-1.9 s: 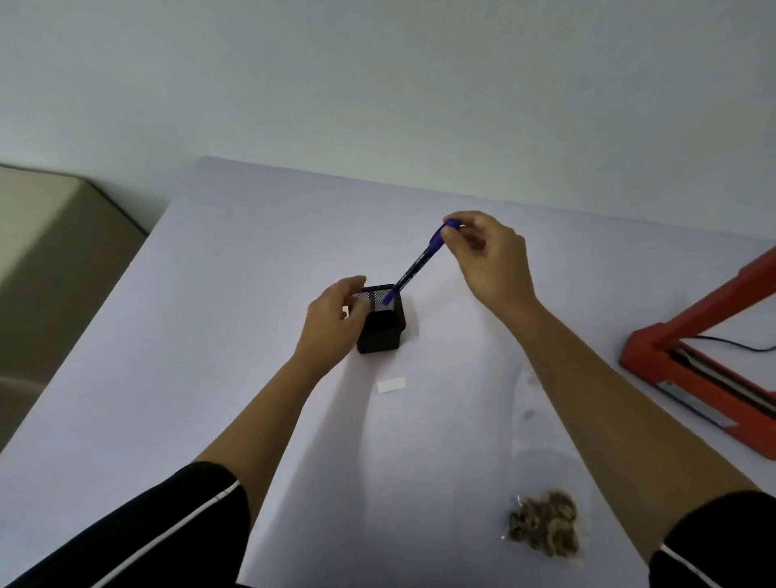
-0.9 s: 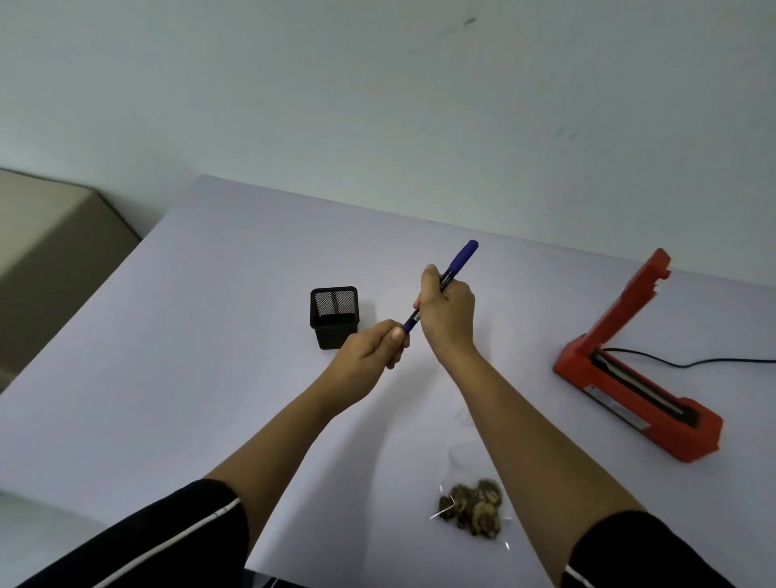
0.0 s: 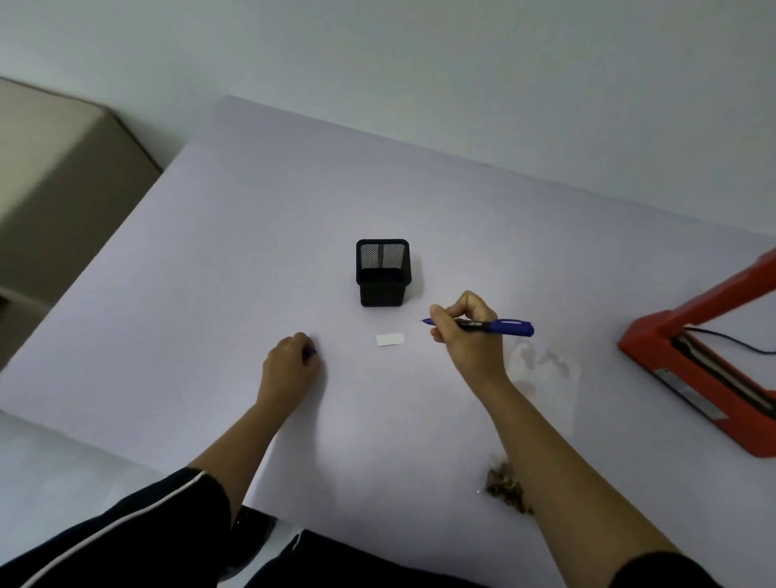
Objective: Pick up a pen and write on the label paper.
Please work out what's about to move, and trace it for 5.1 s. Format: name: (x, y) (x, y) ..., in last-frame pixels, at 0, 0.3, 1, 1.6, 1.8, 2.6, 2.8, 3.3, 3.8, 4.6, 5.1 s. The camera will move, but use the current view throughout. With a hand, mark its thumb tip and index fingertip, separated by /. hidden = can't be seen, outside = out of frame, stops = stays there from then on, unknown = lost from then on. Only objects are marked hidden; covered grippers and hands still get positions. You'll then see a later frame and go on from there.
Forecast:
blue marker pen: (479, 326) (457, 338) (435, 342) (434, 341) (433, 344) (427, 343) (427, 343) (423, 344) (422, 345) (416, 353) (415, 355)
left hand: (308, 357)/(308, 355) (313, 358)/(317, 347) (377, 346)/(373, 330) (380, 339)/(380, 331) (381, 342)/(380, 334) (373, 342)/(373, 332) stops
right hand: (436, 306)/(453, 324) (420, 310)/(429, 327) (408, 312)/(404, 333) (410, 313)/(403, 334) (409, 314)/(403, 335) (403, 319)/(400, 338) stops

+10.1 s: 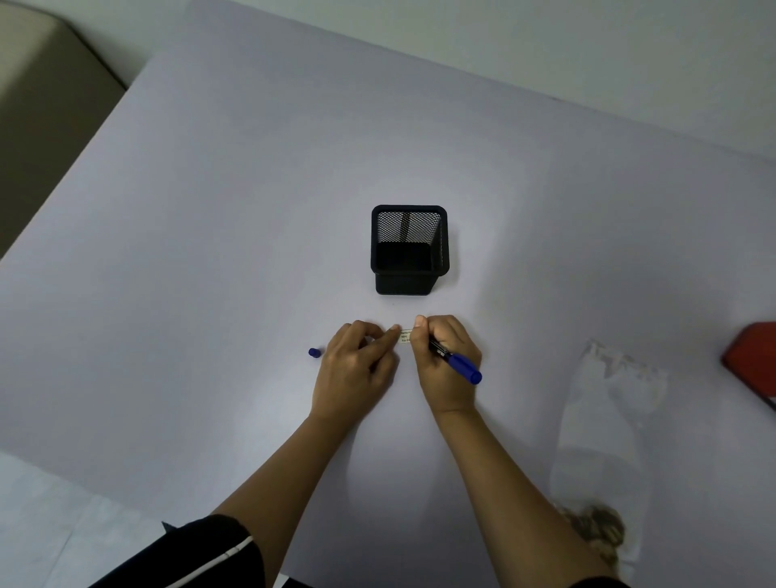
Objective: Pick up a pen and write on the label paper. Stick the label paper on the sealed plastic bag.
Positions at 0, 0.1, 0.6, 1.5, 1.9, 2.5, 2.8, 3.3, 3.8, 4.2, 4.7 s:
blue marker pen: (450, 358) (449, 355) (447, 356) (499, 350) (532, 373) (538, 340) (525, 333) (521, 249) (411, 237) (422, 232) (422, 232)
small blue pen cap: (315, 353) (315, 353) (315, 353) (315, 353) (338, 347) (400, 330) (422, 328) (432, 268) hidden hidden hidden
left hand: (389, 343)/(393, 330) (389, 343)/(393, 329) (387, 342)/(393, 328) (374, 362)/(379, 337) (331, 358)/(326, 341) (380, 329)/(402, 322) (397, 322)/(418, 318) (399, 257)/(410, 239) (366, 257)/(378, 236) (351, 250)/(352, 239) (400, 337)/(398, 322)
right hand: (421, 319)/(420, 339) (421, 319)/(421, 340) (419, 320)/(419, 340) (462, 312)/(452, 333) (514, 343)/(503, 352) (525, 315)/(515, 330) (497, 310)/(496, 327) (562, 210)/(557, 217) (412, 212)/(421, 213) (460, 206)/(484, 179) (424, 333)/(428, 312)

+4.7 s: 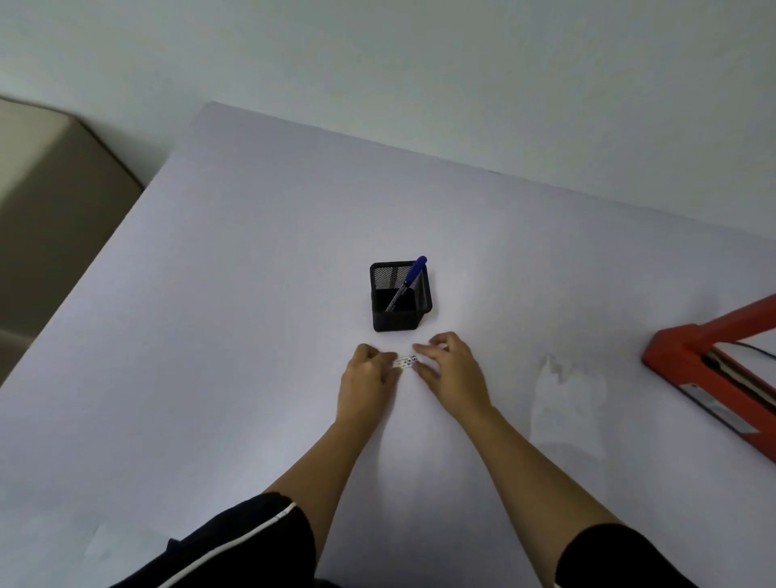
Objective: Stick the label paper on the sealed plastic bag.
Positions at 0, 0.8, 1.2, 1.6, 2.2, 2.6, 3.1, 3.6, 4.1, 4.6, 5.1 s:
white label sticker: (406, 361) (415, 343) (420, 345) (421, 349) (424, 356) (426, 371) (436, 355) (414, 347) (353, 357) (475, 359) (594, 422)
white label backing paper: hidden hidden hidden hidden hidden (432, 359) (440, 354) (437, 351) (409, 364) (416, 367) (424, 370)
left hand: (397, 367)/(393, 355) (400, 346)/(401, 327) (401, 352)/(403, 332) (400, 347)/(412, 342) (398, 343)/(409, 342) (416, 350)/(425, 345) (424, 349)/(433, 345) (389, 340)/(398, 336) (331, 363)/(336, 356) (458, 362)/(457, 349) (572, 411)/(564, 389)
right hand: (415, 362)/(416, 345) (424, 340)/(421, 337) (427, 342)/(423, 338) (427, 346)/(424, 341) (441, 342)/(428, 330) (429, 358)/(424, 339) (435, 354)/(439, 347) (445, 353)/(450, 352) (418, 363)/(423, 356) (525, 373)/(524, 371) (584, 451)/(599, 421)

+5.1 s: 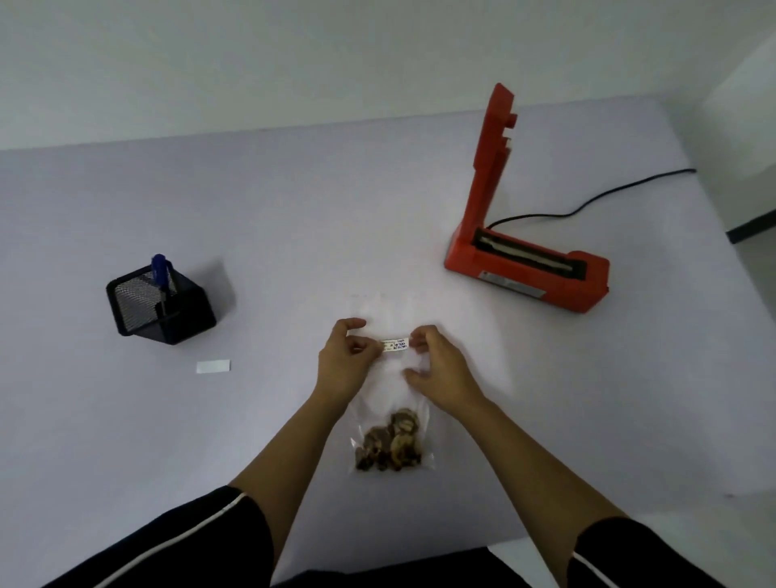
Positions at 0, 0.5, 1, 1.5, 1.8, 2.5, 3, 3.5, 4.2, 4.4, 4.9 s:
left hand: (374, 344)/(365, 326) (370, 343)/(355, 326) (370, 345)/(356, 325) (372, 345)/(361, 329) (375, 368)/(381, 347) (363, 378)/(370, 350) (363, 374)/(373, 344) (365, 369)/(375, 346) (364, 375)/(370, 341) (365, 376)/(375, 343) (348, 380)/(334, 375)
right hand: (403, 373)/(412, 340) (409, 372)/(406, 342) (407, 372)/(401, 348) (409, 373)/(403, 349) (409, 372)/(402, 350) (409, 370)/(401, 341) (408, 372)/(403, 340) (410, 375)/(400, 342) (408, 372)/(403, 335) (406, 374)/(401, 338) (422, 410)/(448, 378)

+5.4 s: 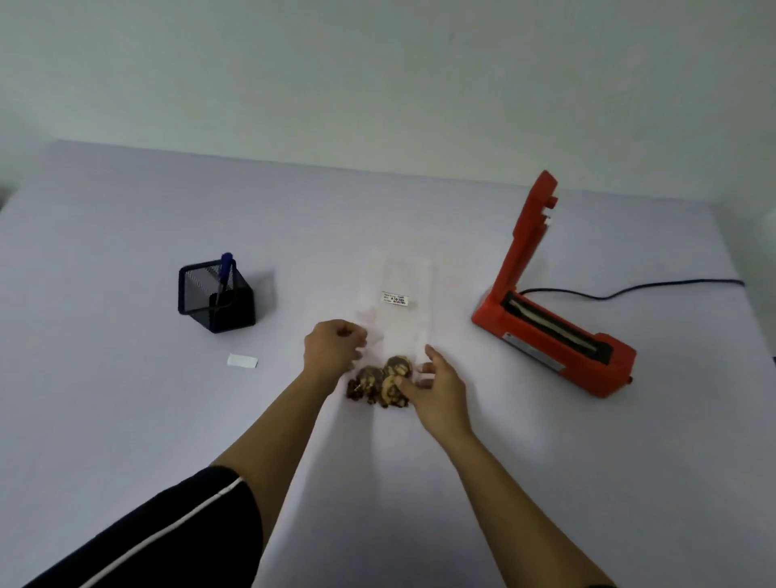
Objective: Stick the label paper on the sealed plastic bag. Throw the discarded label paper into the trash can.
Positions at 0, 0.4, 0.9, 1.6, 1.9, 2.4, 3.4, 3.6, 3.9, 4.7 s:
blue marker pen: (223, 279) (223, 279) (223, 279) (223, 279) (239, 253) (333, 149) stops
white label sticker: (394, 299) (386, 210) (389, 204) stops
white label backing paper: (242, 361) (242, 361) (242, 361) (242, 361) (242, 361) (242, 361) (242, 361) (242, 361) (245, 357) (109, 480)
clear plastic bag of dried mushrooms: (393, 333) (383, 235) (386, 228) stops
black mesh pen holder: (217, 296) (217, 296) (217, 296) (217, 296) (236, 271) (324, 166) (331, 160) stops
left hand: (361, 333)/(364, 337) (357, 233)/(359, 237) (366, 217)/(359, 229) (248, 271)/(178, 239) (259, 267)/(207, 244) (344, 166)/(301, 142) (213, 354)/(205, 347) (237, 363)/(228, 348) (237, 357)/(231, 344) (78, 500)/(80, 493)
right hand: (397, 379)/(426, 344) (386, 265)/(413, 244) (393, 251)/(418, 236) (352, 336)/(369, 302) (359, 327)/(387, 295) (369, 322)/(398, 292) (285, 346)/(298, 316) (283, 352)/(294, 321) (285, 353)/(294, 322) (163, 471)/(191, 416)

